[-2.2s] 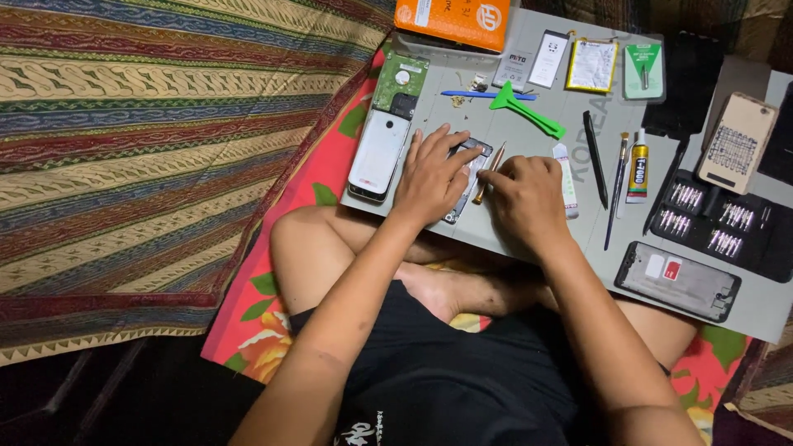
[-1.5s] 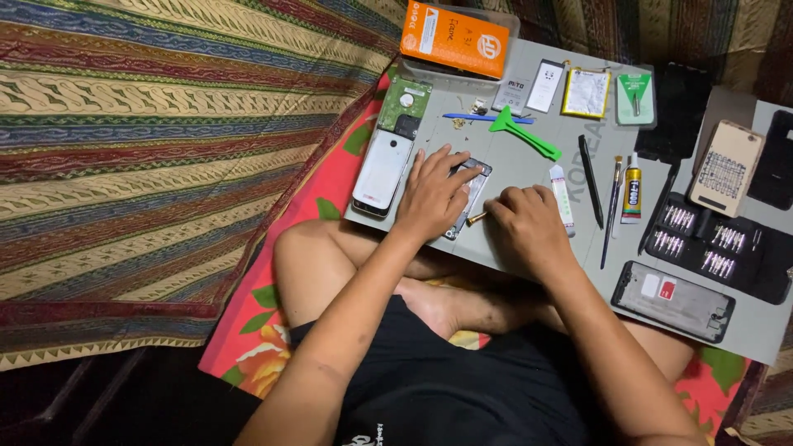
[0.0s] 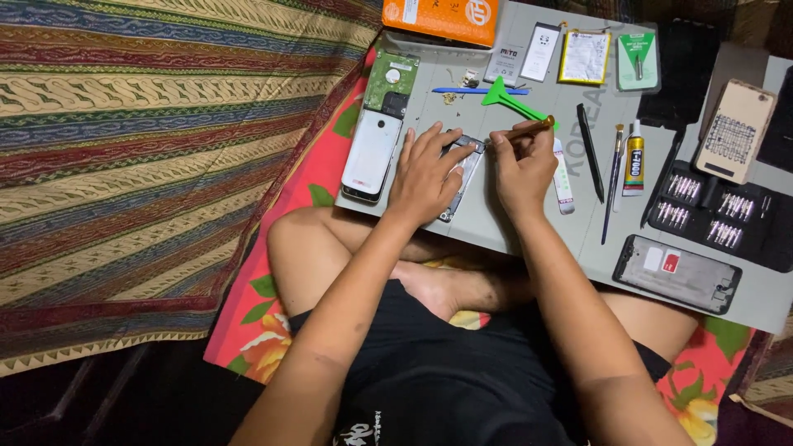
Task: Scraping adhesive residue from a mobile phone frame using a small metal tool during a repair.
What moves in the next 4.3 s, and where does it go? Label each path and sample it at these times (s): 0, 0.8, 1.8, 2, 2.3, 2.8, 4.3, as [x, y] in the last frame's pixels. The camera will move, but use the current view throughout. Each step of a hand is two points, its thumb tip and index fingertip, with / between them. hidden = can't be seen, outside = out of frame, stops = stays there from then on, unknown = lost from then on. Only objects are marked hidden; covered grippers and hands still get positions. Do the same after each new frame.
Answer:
left hand: [459, 171]/[473, 149] [458, 171]/[472, 148] [458, 172]/[472, 149] [458, 172]/[472, 149] [461, 171]/[470, 150] [474, 158]/[480, 144] [476, 154]/[484, 149]

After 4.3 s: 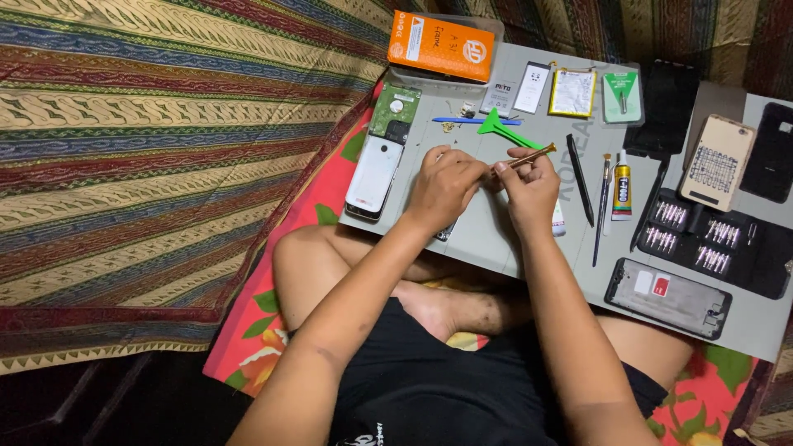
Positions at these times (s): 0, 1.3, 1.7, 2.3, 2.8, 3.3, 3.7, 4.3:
left hand: [477, 176]/[485, 172] [468, 148]/[466, 151] [469, 147]/[455, 147] [467, 150]/[460, 145] [471, 159]/[464, 154] [465, 157]/[455, 160] [466, 156]/[455, 159] [459, 167]/[454, 155]
right hand: [503, 166]/[513, 154] [521, 157]/[514, 159] stops

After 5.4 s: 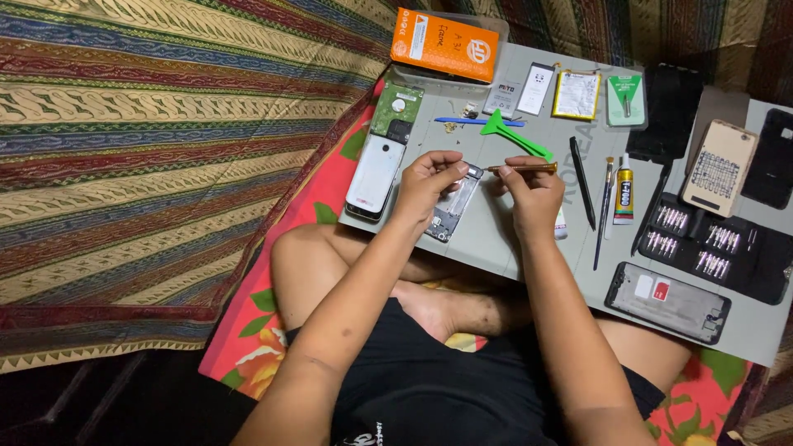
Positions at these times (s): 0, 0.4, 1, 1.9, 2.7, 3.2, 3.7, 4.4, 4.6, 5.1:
left hand: [465, 169]/[458, 158] [466, 169]/[460, 158] [459, 177]/[461, 165] [469, 175]/[466, 162] [470, 177]/[470, 165] [471, 178]/[475, 169] [473, 176]/[477, 169] [480, 180]/[474, 164] [461, 174]/[458, 152] [468, 191]/[466, 161]
right hand: [499, 170]/[506, 162] [500, 171]/[505, 163] [499, 169]/[505, 163] [505, 160]/[506, 162] [503, 163]/[502, 166] [501, 167]/[501, 168] [499, 165]/[502, 166] [505, 166]/[506, 165] [508, 161]/[509, 163] [503, 155]/[504, 156]

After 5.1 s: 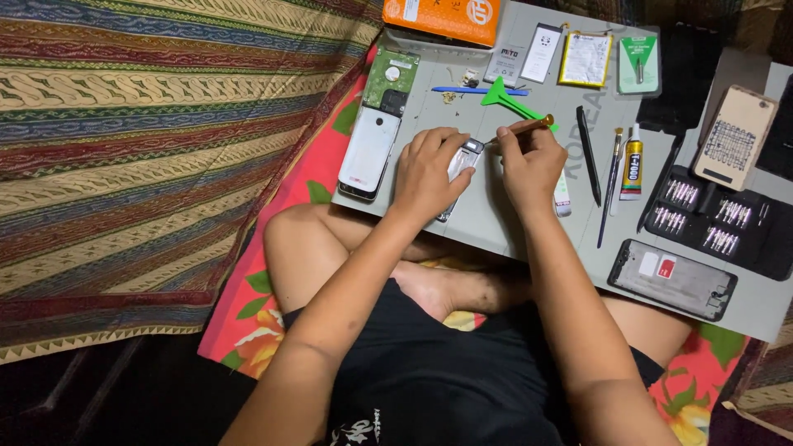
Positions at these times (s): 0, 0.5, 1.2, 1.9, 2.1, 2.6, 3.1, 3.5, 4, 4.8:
gold precision screwdriver: [520, 130] [516, 127] [494, 129] [491, 135] stops
left hand: [469, 171]/[467, 138] [470, 170]/[467, 138] [467, 155]/[476, 145] [465, 151]/[476, 147] [479, 156]/[474, 148] [476, 159]/[480, 143] [481, 159]/[477, 145] [485, 158]/[481, 145] stops
right hand: [507, 130]/[507, 132] [498, 133]/[501, 133] [489, 144]/[492, 140] [500, 123]/[511, 117] [502, 121]/[505, 106] [481, 119]/[521, 116] [495, 129]/[513, 116] [497, 130]/[511, 110] [501, 129]/[512, 110] [495, 135]/[516, 123]

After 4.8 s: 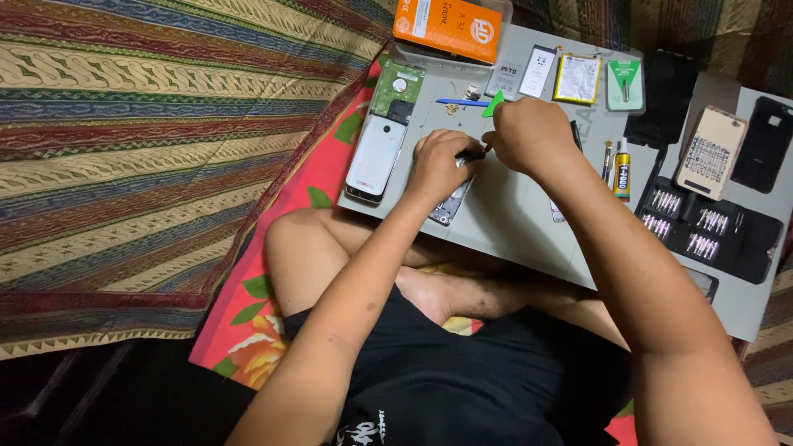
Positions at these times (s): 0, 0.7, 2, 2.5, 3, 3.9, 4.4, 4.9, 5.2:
gold precision screwdriver: [488, 146] [513, 126] [512, 165] [510, 166] [506, 167] [514, 168] [515, 167] [531, 153] [516, 153]
left hand: [484, 164]/[479, 152] [483, 164]/[482, 150] [480, 158]/[481, 155] [478, 159]/[479, 155] [474, 148]/[476, 146] [443, 186]/[441, 187] [448, 178]/[445, 180] [459, 145]/[465, 148] [459, 147]/[464, 149]
right hand: [492, 140]/[511, 130] [509, 127]/[526, 121] [487, 173]/[510, 147] [487, 174]/[509, 149] [486, 173]/[506, 150] [507, 160]/[499, 151] [508, 162]/[500, 152] [517, 145]/[513, 134] [498, 148]/[494, 143]

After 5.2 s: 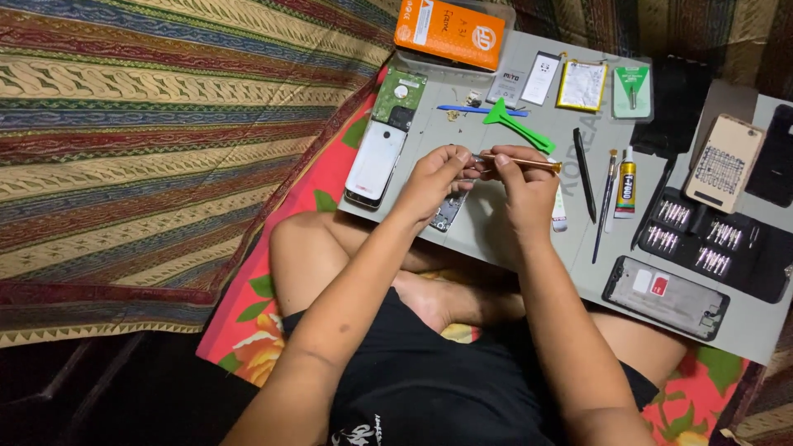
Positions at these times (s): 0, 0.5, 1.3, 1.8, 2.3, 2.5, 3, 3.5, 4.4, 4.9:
gold precision screwdriver: [520, 161] [520, 163] [517, 167] [517, 165] [517, 134] [508, 131] [498, 131] [490, 128] [482, 125] [470, 140]
left hand: [463, 154]/[470, 156] [465, 157]/[470, 160] [466, 158]/[469, 161] [475, 162]/[475, 163] [448, 163]/[438, 143] [464, 180]/[456, 147] [466, 185]/[457, 151] [463, 179]/[457, 150] [459, 151]/[466, 144] [468, 154]/[466, 148]
right hand: [502, 156]/[499, 151] [500, 158]/[496, 155] [492, 164]/[493, 155] [499, 161]/[497, 154] [499, 131]/[494, 136] [492, 133]/[491, 135] [482, 134]/[480, 138] [472, 136]/[481, 138] [476, 141]/[482, 106] [476, 130]/[486, 121]

